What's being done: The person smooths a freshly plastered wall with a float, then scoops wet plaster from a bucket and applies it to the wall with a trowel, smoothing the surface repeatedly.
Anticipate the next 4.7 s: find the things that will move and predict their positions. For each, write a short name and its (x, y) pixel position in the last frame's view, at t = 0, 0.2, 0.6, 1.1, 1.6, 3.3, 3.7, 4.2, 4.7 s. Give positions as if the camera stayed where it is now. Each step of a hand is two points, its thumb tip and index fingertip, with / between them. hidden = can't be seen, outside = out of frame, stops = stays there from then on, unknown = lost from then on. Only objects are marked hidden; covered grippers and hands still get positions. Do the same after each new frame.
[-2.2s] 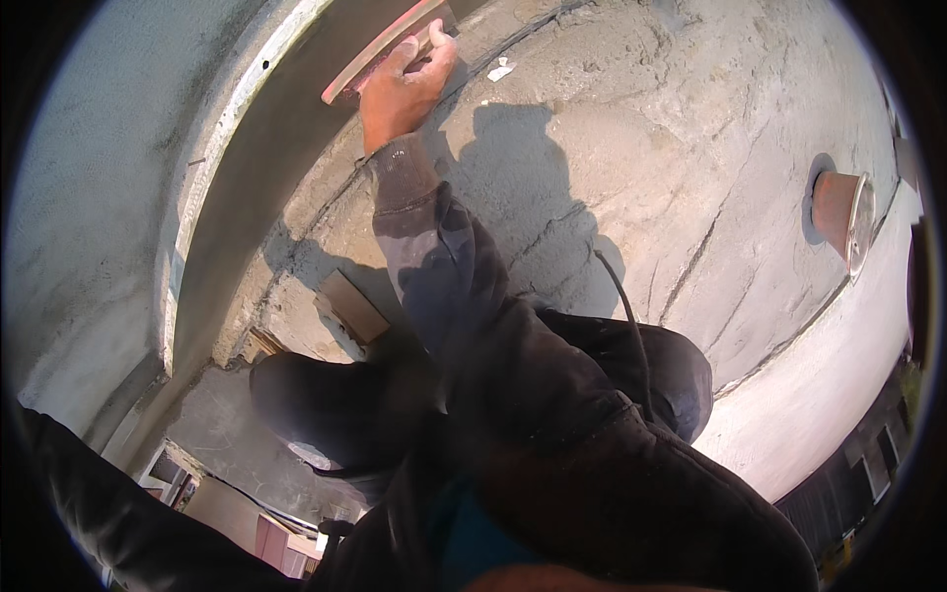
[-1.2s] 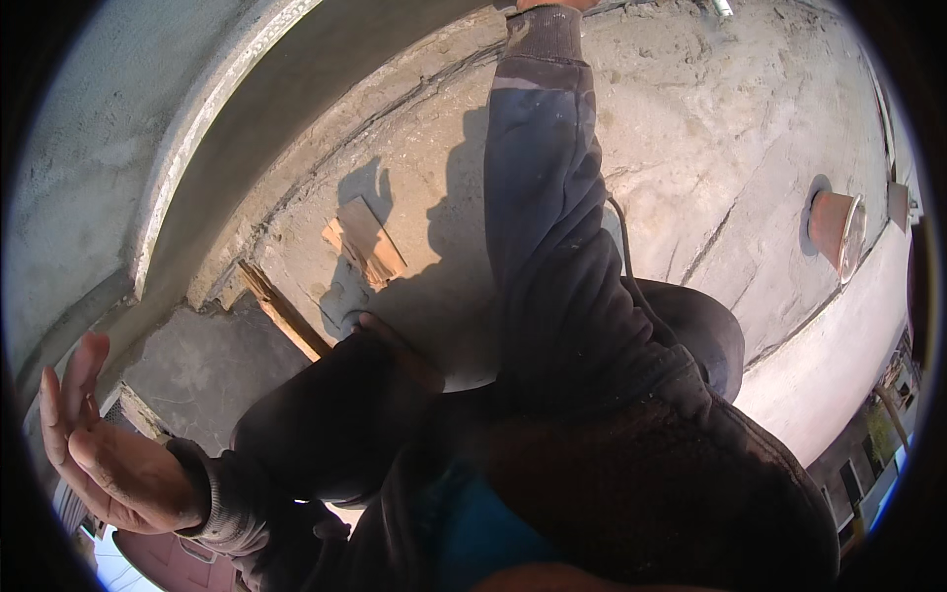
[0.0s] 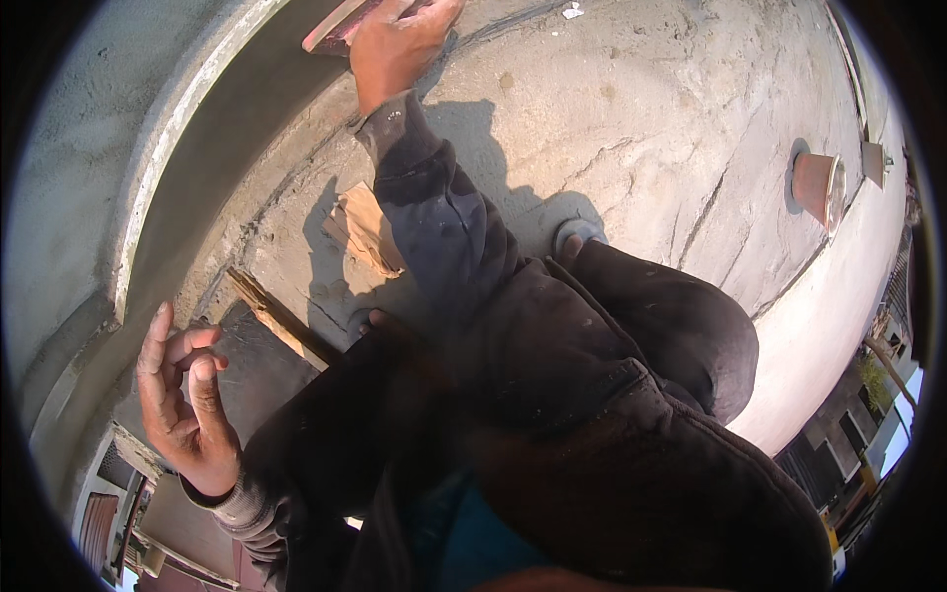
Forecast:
red rectangular plastering float: (343, 18) (333, 51) (345, 17) hidden hidden hidden (251, 131) (329, 45) (261, 136)
left hand: (197, 353)/(165, 303) (209, 324)/(182, 271) (203, 324)/(173, 268) (175, 397)/(143, 352) (185, 404)/(149, 350) (183, 433)/(135, 356) (199, 413)/(150, 333) (188, 412)/(146, 354) (190, 406)/(137, 332)
right hand: outside (369, 35)/(396, 17) outside outside outside (438, 18)/(436, 22) (282, 106)/(318, 77) (341, 46)/(379, 22) (277, 132)/(303, 110)

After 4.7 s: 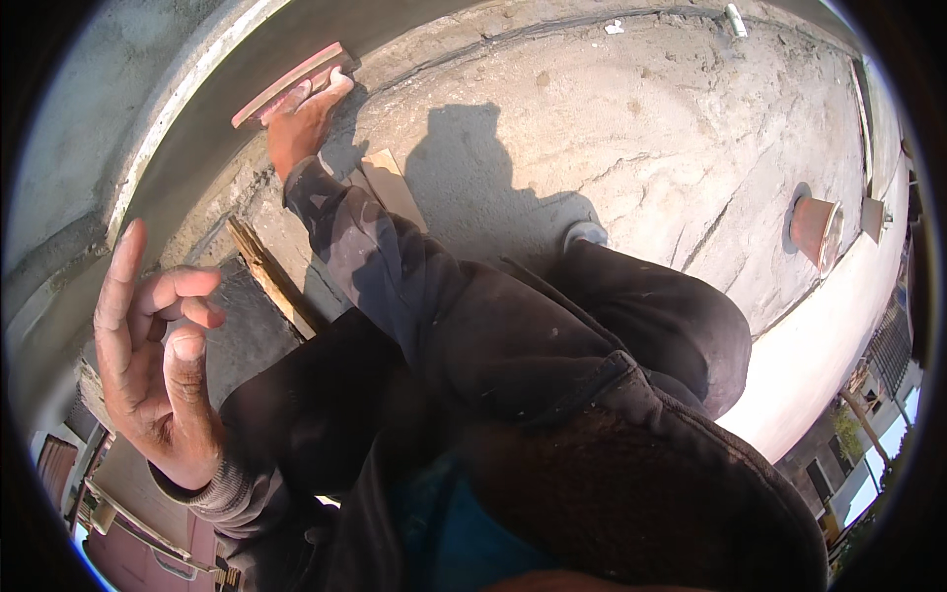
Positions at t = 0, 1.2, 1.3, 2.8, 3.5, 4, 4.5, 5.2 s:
red rectangular plastering float: (291, 83) (318, 68) (219, 159) (200, 293) (35, 344) (49, 341) (54, 295) (51, 286)
left hand: (178, 331)/(127, 243) (118, 445)/(105, 394) (120, 426)/(110, 380) (198, 309)/(186, 287) (47, 346)/(40, 369) (44, 360)/(38, 379) (67, 299)/(53, 318) (70, 291)/(63, 305)
right hand: (310, 82)/(340, 67) (321, 76)/(351, 60) (240, 146)/(265, 124) (189, 287)/(195, 292) (213, 222)/(219, 203) (244, 245)/(236, 226) (248, 230)/(236, 215) (227, 234)/(204, 221)

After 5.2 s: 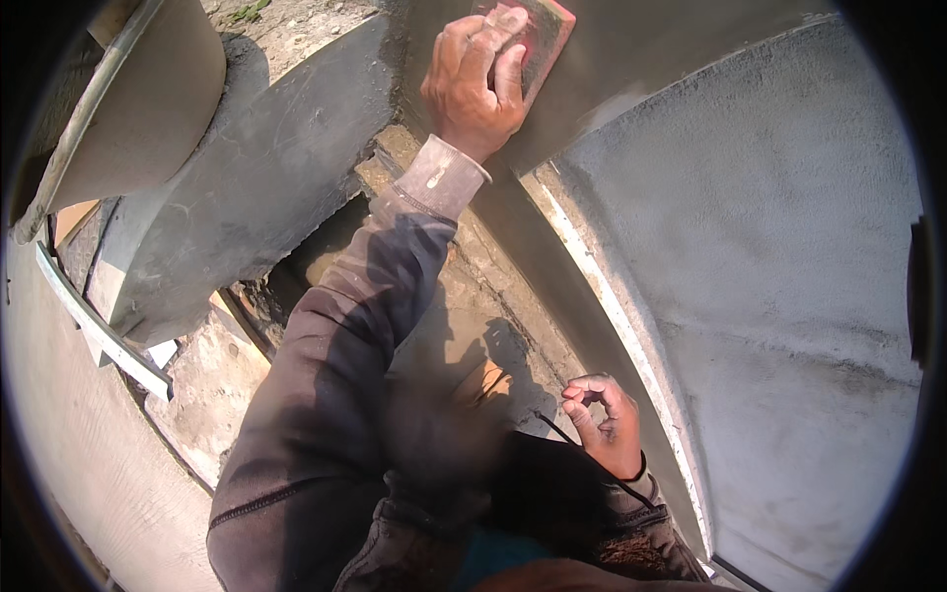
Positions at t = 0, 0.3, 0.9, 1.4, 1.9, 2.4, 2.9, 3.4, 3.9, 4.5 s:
red rectangular plastering float: (530, 47) (493, 68) (434, 69) (484, 14) outside (546, 4) (591, 74) (496, 129) (544, 254) (571, 342)
left hand: (496, 69)/(491, 49) (484, 64)/(483, 41) (441, 65)/(423, 25) (463, 31)/outside outside outside (556, 65)/(565, 45) (506, 121)/(497, 103) (487, 10)/outside (547, 333)/(536, 322)
right hand: (563, 404)/(572, 388) (557, 398)/(565, 377) (555, 380)/(564, 357) (550, 378)/(558, 353) (544, 381)/(549, 353) (557, 397)/(564, 374) (576, 403)/(589, 386) (576, 393)/(587, 375) (597, 384)/(609, 372) (574, 416)/(579, 405)

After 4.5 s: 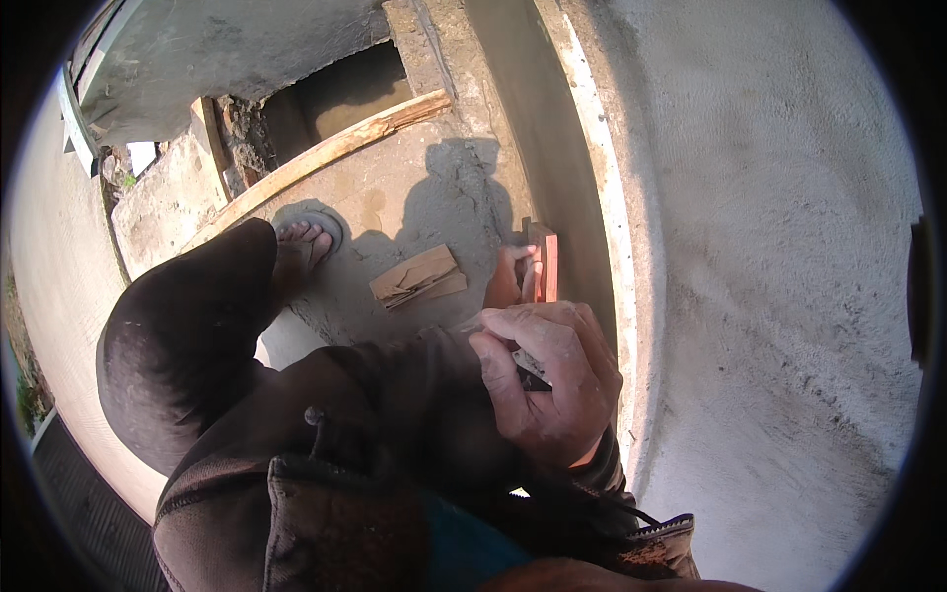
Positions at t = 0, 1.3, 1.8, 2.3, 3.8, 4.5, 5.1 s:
red rectangular plastering float: (543, 269) outside (540, 194) (428, 41) (433, 17) outside outside
left hand: (517, 245)/(510, 230) outside (527, 168)/(508, 136) (411, 10)/outside (410, 0)/(420, 2) outside outside
right hand: (480, 344)/(486, 326) (376, 272)/(370, 235) (357, 230)/(342, 187) (383, 244)/(375, 213) (389, 233)/(381, 207) (382, 242)/(380, 221) (398, 230)/(403, 202)

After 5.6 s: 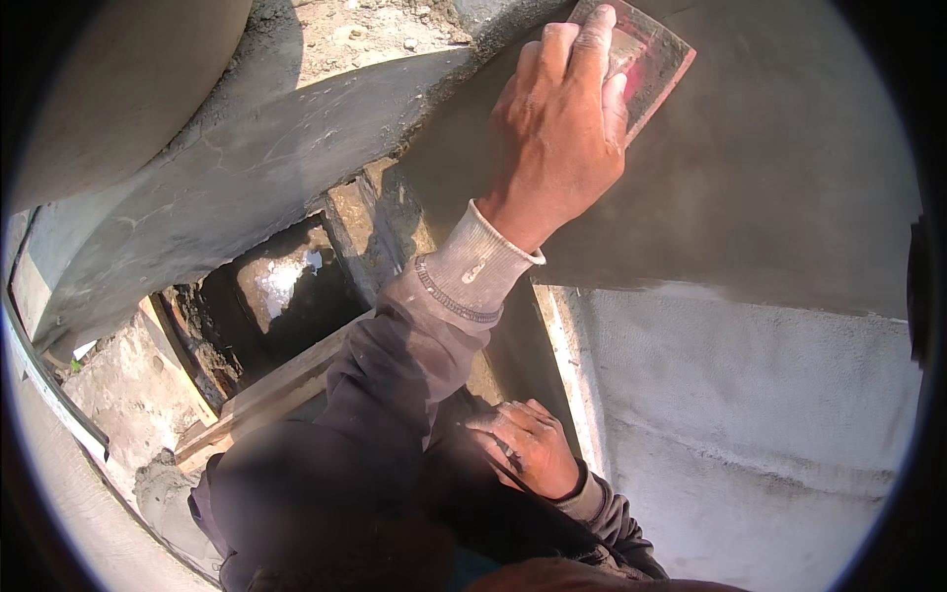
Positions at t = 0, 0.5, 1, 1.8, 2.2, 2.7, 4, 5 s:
red rectangular plastering float: (636, 71) (528, 109) (626, 84) (594, 58) (588, 84) (561, 101) (510, 174) (476, 286)
left hand: (601, 85)/(601, 19) (521, 128)/(529, 76) (591, 95)/(615, 42) (568, 58)/(581, 5) (585, 66)/(590, 16) (558, 101)/(577, 61) (501, 154)/(496, 101) (466, 278)/(451, 252)
right hand: (480, 443)/(473, 426) (486, 439)/(487, 428) (488, 454)/(479, 445) (491, 473)/(487, 463) (502, 485)/(502, 472) (511, 475)/(514, 466) (536, 544)/(533, 537) (538, 536)/(537, 528)

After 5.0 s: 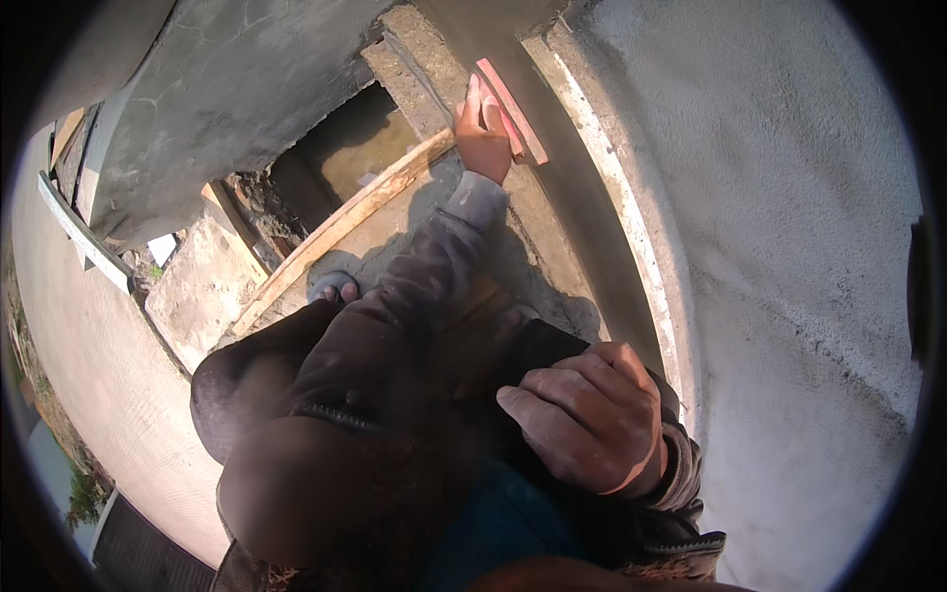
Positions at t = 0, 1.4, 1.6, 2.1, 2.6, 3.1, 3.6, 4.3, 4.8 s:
red rectangular plastering float: (509, 112) hidden hidden hidden (57, 286) hidden hidden (140, 454) (156, 415)
plaster bucket: (96, 52) (96, 52) (96, 52) (96, 52) (96, 52) (141, 1) (86, 262) (168, 371) (170, 355)

